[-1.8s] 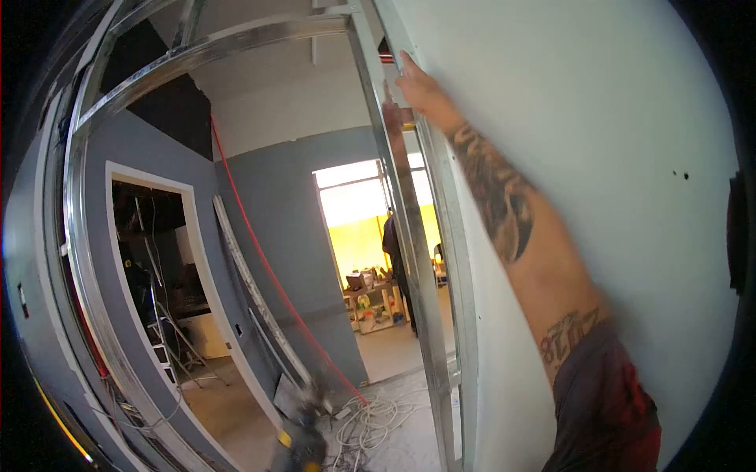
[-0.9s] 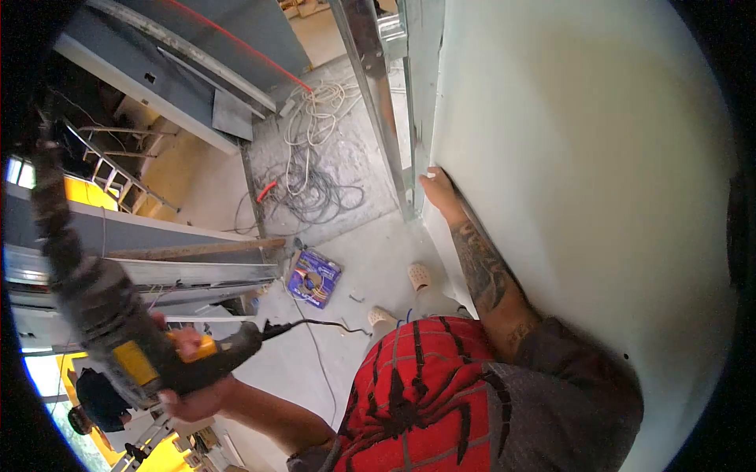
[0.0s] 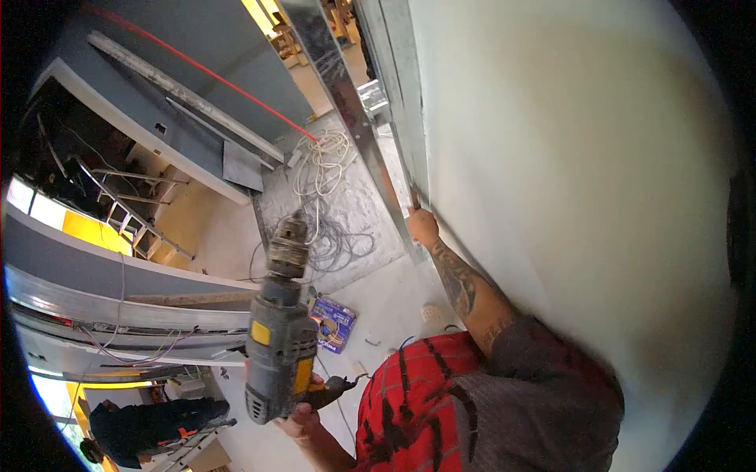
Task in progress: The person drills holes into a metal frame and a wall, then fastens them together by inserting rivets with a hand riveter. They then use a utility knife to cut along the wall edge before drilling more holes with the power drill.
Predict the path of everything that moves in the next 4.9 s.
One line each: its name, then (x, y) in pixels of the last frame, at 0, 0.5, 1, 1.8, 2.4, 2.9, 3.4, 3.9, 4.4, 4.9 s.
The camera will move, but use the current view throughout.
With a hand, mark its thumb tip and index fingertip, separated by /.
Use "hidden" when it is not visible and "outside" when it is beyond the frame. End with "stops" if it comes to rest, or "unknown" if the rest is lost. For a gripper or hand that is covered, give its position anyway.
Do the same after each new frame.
grey and yellow corded power drill: (281, 342) (337, 257) (353, 261) (340, 269) (358, 238) (369, 243) (391, 206) (395, 244) (388, 225) (402, 250)
left hand: (305, 402)/(269, 362) (363, 324)/(299, 282) (374, 324)/(317, 279) (359, 318)/(313, 266) (375, 292)/(330, 239) (396, 305)/(334, 262) (427, 275)/(367, 231) (413, 306)/(361, 262) (408, 286)/(353, 241) (434, 302)/(375, 273)
right hand: (406, 207)/(413, 217) (401, 147)/(413, 105) (375, 92)/(400, 45) (405, 42)/(361, 20) (391, 29)/(353, 12) (377, 28)/(359, 11) (369, 10)/outside (370, 15)/(359, 7) (379, 38)/(373, 28) (391, 46)/(366, 29)

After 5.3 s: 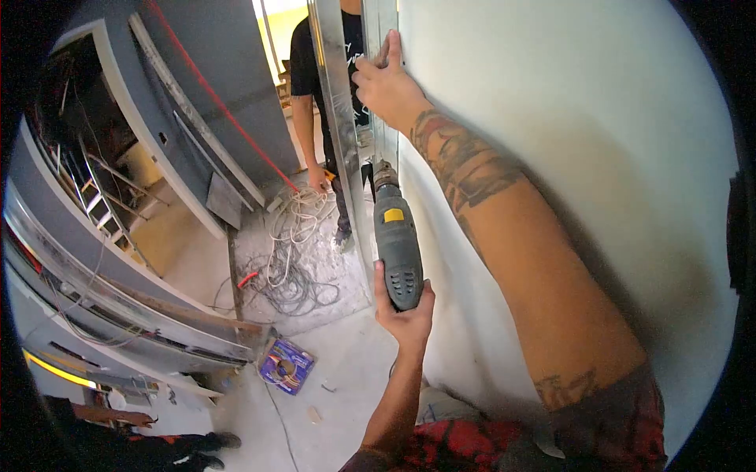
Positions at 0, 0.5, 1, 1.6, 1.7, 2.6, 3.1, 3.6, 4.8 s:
grey and yellow corded power drill: (397, 242) (427, 230) (428, 227) (424, 214) (423, 214) (347, 350) (315, 435) outside hidden
left hand: (424, 284)/(376, 262) (462, 264)/(415, 246) (464, 263)/(414, 242) (458, 256)/(408, 231) (455, 251)/(403, 228) (371, 396)/(325, 370) (339, 471)/(294, 456) outside unknown
right hand: (379, 98)/(373, 90) (384, 104)/(371, 90) (367, 95)/(370, 87) (375, 96)/(370, 89) (379, 99)/(373, 92) (372, 141)/(370, 105) (307, 399)/(313, 426) outside (375, 459)/(382, 454)

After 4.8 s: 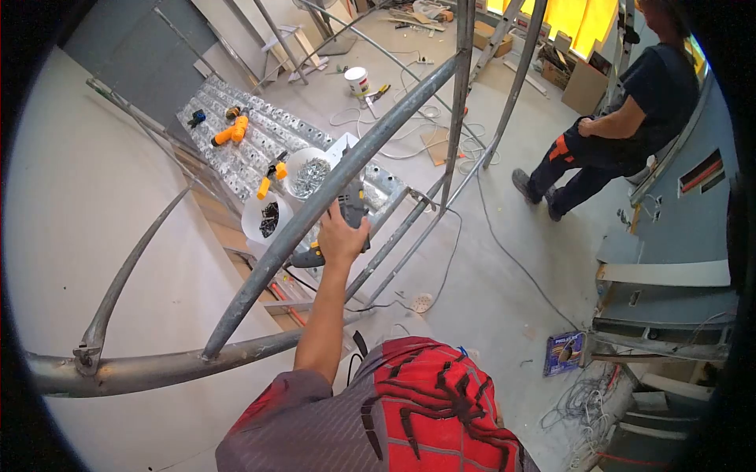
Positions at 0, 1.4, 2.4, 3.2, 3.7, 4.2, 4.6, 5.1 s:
grey and yellow corded power drill: (351, 210) (342, 233) (342, 233) hidden hidden hidden hidden hidden
hand riveter with yellow handles: (274, 173) (264, 160) (459, 244) (572, 464) outside outside hidden outside
small silver rivet: hidden (319, 169) (489, 200) (608, 460) outside hidden hidden hidden
left hand: (364, 221)/(332, 191) (262, 194)/(265, 204) (311, 181)/(305, 176) (568, 438)/(569, 440) outside outside unknown
right hand: (490, 385)/(484, 387) (314, 172)/(310, 179) (449, 237)/(445, 229) outside/(593, 470) outside unknown

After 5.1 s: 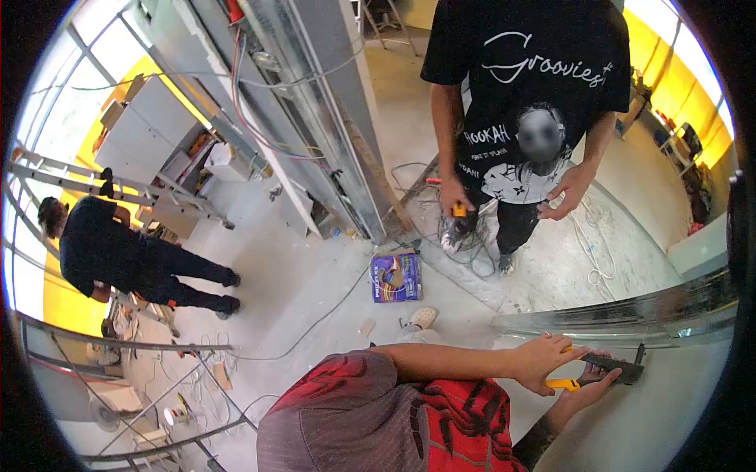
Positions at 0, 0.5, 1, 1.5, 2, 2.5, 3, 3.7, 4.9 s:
hand riveter with yellow handles: (594, 369) (595, 370) (600, 374) (629, 370) (629, 370) (603, 373) (597, 367) stops
left hand: (545, 392)/(586, 343) (545, 394)/(587, 346) (554, 394)/(596, 352) (576, 380)/(621, 344) (574, 378)/(619, 341) (536, 389)/(582, 338) (534, 371)/(559, 343) (541, 372)/(568, 349) (551, 369)/(572, 345)
right hand: (620, 369)/(612, 357) (621, 371)/(616, 358) (621, 375)/(617, 362) (643, 376)/(642, 366) (639, 374)/(641, 364) (613, 370)/(619, 368) (596, 349)/(589, 348) (592, 348)/(583, 346) (590, 342)/(591, 347)

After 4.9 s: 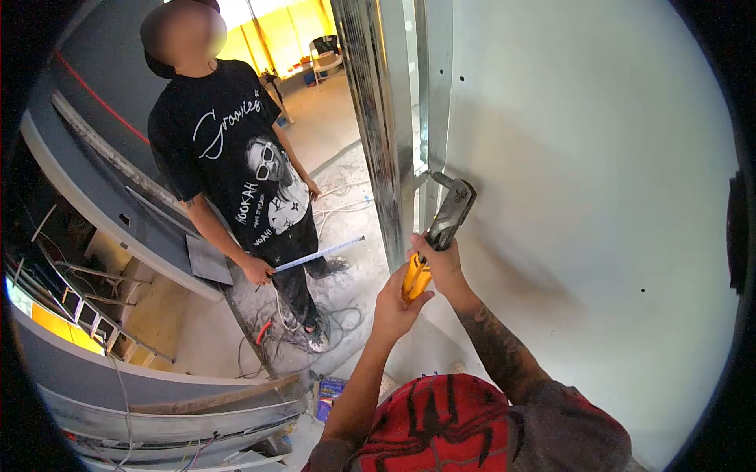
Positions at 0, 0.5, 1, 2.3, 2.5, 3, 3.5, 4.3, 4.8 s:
hand riveter with yellow handles: (439, 230) (443, 234) (450, 225) (452, 221) (448, 228) (458, 269) (521, 334) outside hidden
left hand: (428, 287)/(410, 263) (438, 291)/(410, 264) (421, 268)/(413, 261) (423, 259)/(416, 259) (445, 272)/(423, 249) (455, 310)/(450, 293) (481, 334)/(483, 330) outside outside
right hand: (411, 243)/(418, 242) (425, 241)/(420, 239) (447, 248)/(440, 238) (451, 252)/(443, 241) (434, 233)/(425, 234) (451, 278)/(457, 273) (524, 341)/(526, 337) outside unknown

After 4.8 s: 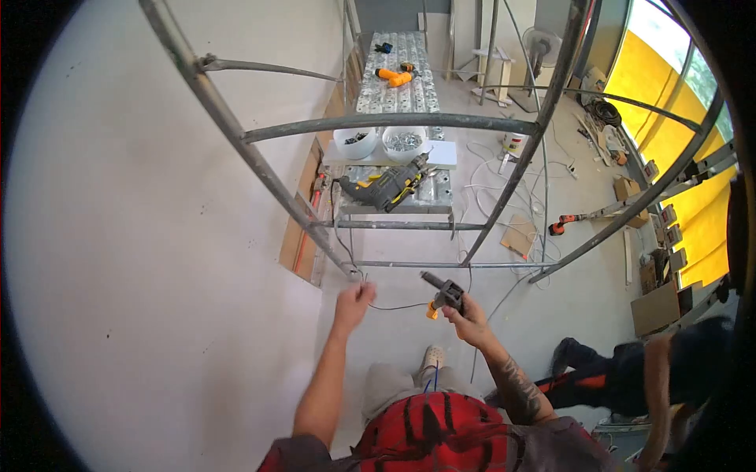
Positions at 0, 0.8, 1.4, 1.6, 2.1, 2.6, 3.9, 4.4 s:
grey and yellow corded power drill: (387, 188) (387, 188) (387, 188) (387, 188) (387, 188) (387, 188) (366, 190) (369, 245)
hand riveter with yellow handles: (448, 296) (477, 231) (452, 184) (457, 187) (428, 186) (415, 190) (458, 191) (434, 174)
small silver rivet: hidden hidden hidden (398, 129) (399, 178) (387, 188) hidden hidden
left hand: (372, 286)/(372, 291) (400, 139)/(397, 139) (395, 128)/(394, 125) (399, 135)/(399, 131) (396, 181)/(397, 175) (388, 190)/(381, 185) (399, 193)/(388, 170) (385, 243)/(357, 234)
right hand: (441, 309)/(442, 293) (473, 238)/(474, 230) (449, 178)/(448, 181) (456, 178)/(455, 178) (426, 189)/(423, 190) (416, 192)/(411, 194) (450, 183)/(453, 181) (425, 162)/(437, 155)

